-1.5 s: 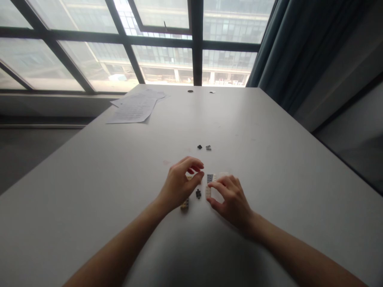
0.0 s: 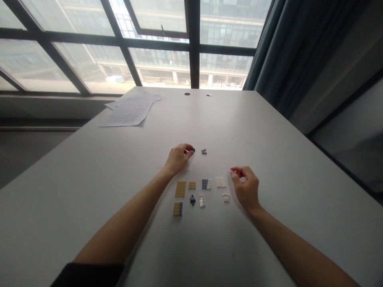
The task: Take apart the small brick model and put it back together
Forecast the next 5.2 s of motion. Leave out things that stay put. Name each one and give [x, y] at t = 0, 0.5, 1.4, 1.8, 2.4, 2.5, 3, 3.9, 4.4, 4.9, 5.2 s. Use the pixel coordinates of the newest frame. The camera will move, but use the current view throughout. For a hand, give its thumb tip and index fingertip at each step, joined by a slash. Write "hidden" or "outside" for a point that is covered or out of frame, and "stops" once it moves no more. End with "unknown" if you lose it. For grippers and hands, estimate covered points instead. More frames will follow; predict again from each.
black square brick: [193, 151] [208, 203] [231, 176] [229, 180] stops
small white brick: [186, 171] [186, 171] [186, 171] [186, 171] [188, 169] [193, 169] [215, 189] [236, 179] stops
small gray brick cluster: [204, 151] [204, 151] [204, 151] [204, 151] [204, 151] [204, 151] [204, 151] [204, 151] [204, 151] [203, 154] [213, 190]
left hand: [193, 153]/[194, 151] [205, 205]/[206, 206] [197, 199]/[199, 201] [178, 174]/[177, 174] [189, 168]/[189, 168] [194, 169]/[193, 169] [214, 189]/[215, 192] [200, 175]/[200, 172] [205, 157]/[202, 148] [202, 155]/[202, 155] [211, 188]/[212, 186]
right hand: [233, 171]/[232, 171] [209, 205]/[206, 201] [233, 179]/[229, 175] [233, 182]/[227, 179] [231, 176]/[229, 174] [232, 174]/[230, 172] [216, 192]/[217, 190] [238, 178]/[238, 179] [235, 176]/[235, 173] stops

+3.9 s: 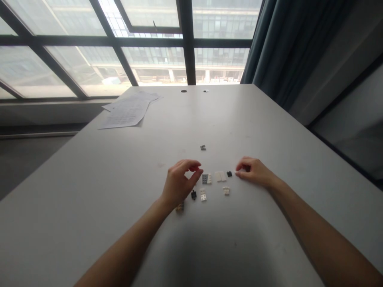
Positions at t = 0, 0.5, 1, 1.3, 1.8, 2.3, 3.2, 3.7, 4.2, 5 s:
small gray brick cluster: [203, 147] [203, 147] [202, 150] [213, 183] [216, 193] [216, 193] [215, 193] [216, 196] [221, 195] [216, 194]
left hand: [200, 170]/[199, 167] [205, 153]/[202, 144] [202, 151]/[201, 151] [211, 182]/[212, 181] [208, 188]/[206, 182] [184, 189]/[184, 190] [204, 203]/[206, 191] [214, 210]/[213, 193] [217, 212]/[215, 197] [194, 194]/[196, 187]
right hand: [238, 172]/[238, 172] [235, 169]/[235, 167] [235, 168]/[234, 167] [236, 166]/[235, 167] [239, 165]/[239, 166] [210, 197]/[221, 194] [218, 197]/[220, 192] [216, 200]/[218, 199] [218, 197]/[220, 194] [221, 198]/[219, 193]

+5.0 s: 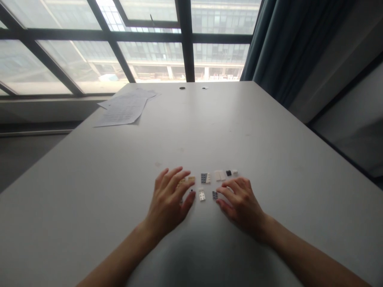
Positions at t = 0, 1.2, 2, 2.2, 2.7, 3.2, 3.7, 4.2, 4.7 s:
white studded plate: [202, 195] [216, 183] [215, 193] [218, 195] [214, 198] [212, 203] [222, 178] [229, 176] [228, 176]
left hand: [193, 194]/[194, 187] [182, 208]/[183, 199] [217, 201]/[218, 194] [217, 196]/[222, 195] [213, 194]/[214, 197] [215, 199]/[203, 195] [198, 182]/[197, 177] [206, 184]/[208, 173] [208, 183]/[209, 176]
right hand: [219, 198]/[218, 193] [219, 187]/[219, 178] [220, 199]/[218, 189] [225, 196]/[223, 195] [223, 201]/[218, 203] [217, 214]/[213, 193] [222, 185]/[223, 174] [229, 181]/[230, 171] [228, 182]/[229, 173]

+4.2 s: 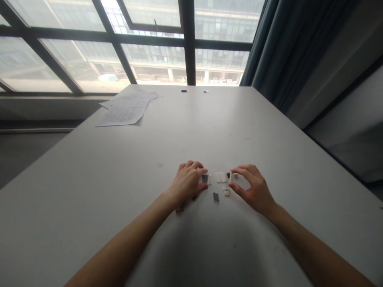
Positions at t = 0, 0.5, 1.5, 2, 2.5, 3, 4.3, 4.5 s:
white studded plate: [231, 178] [229, 177] [211, 218] [207, 211] [206, 210] stops
gray and white plate: [206, 179] [208, 178] [202, 216] [201, 211] [198, 210] stops
tan and gray plate: [180, 209] [180, 209] hidden hidden hidden [181, 205] [188, 211] [189, 211]
left hand: [207, 185]/[209, 175] [209, 184]/[210, 177] [200, 220]/[203, 211] [200, 216]/[203, 207] [198, 212]/[200, 200] [183, 213]/[185, 197] [189, 216]/[192, 208] [189, 216]/[192, 208]
right hand: [230, 183]/[232, 173] [229, 184]/[231, 174] [212, 224]/[212, 215] [208, 218]/[208, 210] [207, 217]/[207, 208] [207, 217]/[204, 204] [203, 216]/[202, 209] [203, 216]/[201, 208]

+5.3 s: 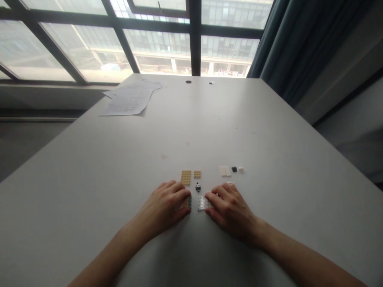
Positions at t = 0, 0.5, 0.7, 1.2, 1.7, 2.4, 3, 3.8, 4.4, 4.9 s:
black square brick: [234, 169] [234, 169] [234, 169] [234, 169] [234, 169] [241, 148] stops
small white brick: [241, 169] [241, 169] [241, 169] [241, 169] [240, 166] [251, 150] stops
smooth white tile: [225, 171] [225, 171] [225, 171] [225, 171] [225, 171] [225, 171] [225, 171] [249, 159] [255, 158] [256, 158]
left hand: [187, 206]/[191, 198] [186, 209]/[190, 196] [189, 204]/[188, 187] [199, 181]/[200, 170] [228, 174]/[227, 165] [240, 150]/[241, 148] [228, 170]/[226, 161] [245, 162]/[245, 157] [251, 160]/[252, 154] [200, 161]/[201, 154]
right hand: [208, 208]/[206, 201] [210, 205]/[207, 193] [222, 191]/[218, 183] [243, 170]/[239, 162] [238, 170]/[235, 165] [252, 150]/[249, 149] [253, 154]/[251, 150] [255, 161]/[251, 157] [259, 160]/[254, 156] [259, 162]/[254, 160]

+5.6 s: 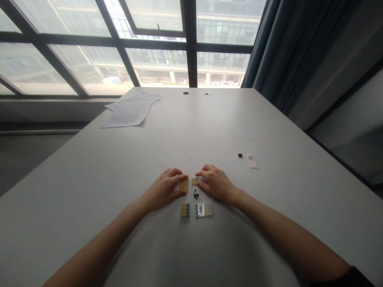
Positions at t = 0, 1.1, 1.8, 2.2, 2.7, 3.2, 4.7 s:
large tan plate: [184, 185] [194, 180] [216, 170] [226, 165] [230, 164] stops
small tan plate: [195, 181] [199, 178] [229, 170] [235, 166] [238, 164] stops
dark cross-shaped brick: [196, 194] [196, 194] [196, 194] [196, 194] [196, 194] [196, 194] [201, 182]
left hand: [186, 191]/[189, 179] [198, 185]/[199, 175] [219, 175]/[219, 169] [229, 169]/[227, 166] [231, 168]/[230, 165] [234, 169]/[234, 165] [199, 186]/[206, 185]
right hand: [198, 183]/[195, 176] [201, 181]/[199, 176] [228, 172]/[228, 172] [235, 167]/[235, 167] [237, 166]/[236, 164] [238, 166]/[237, 163] [229, 194]/[225, 191]

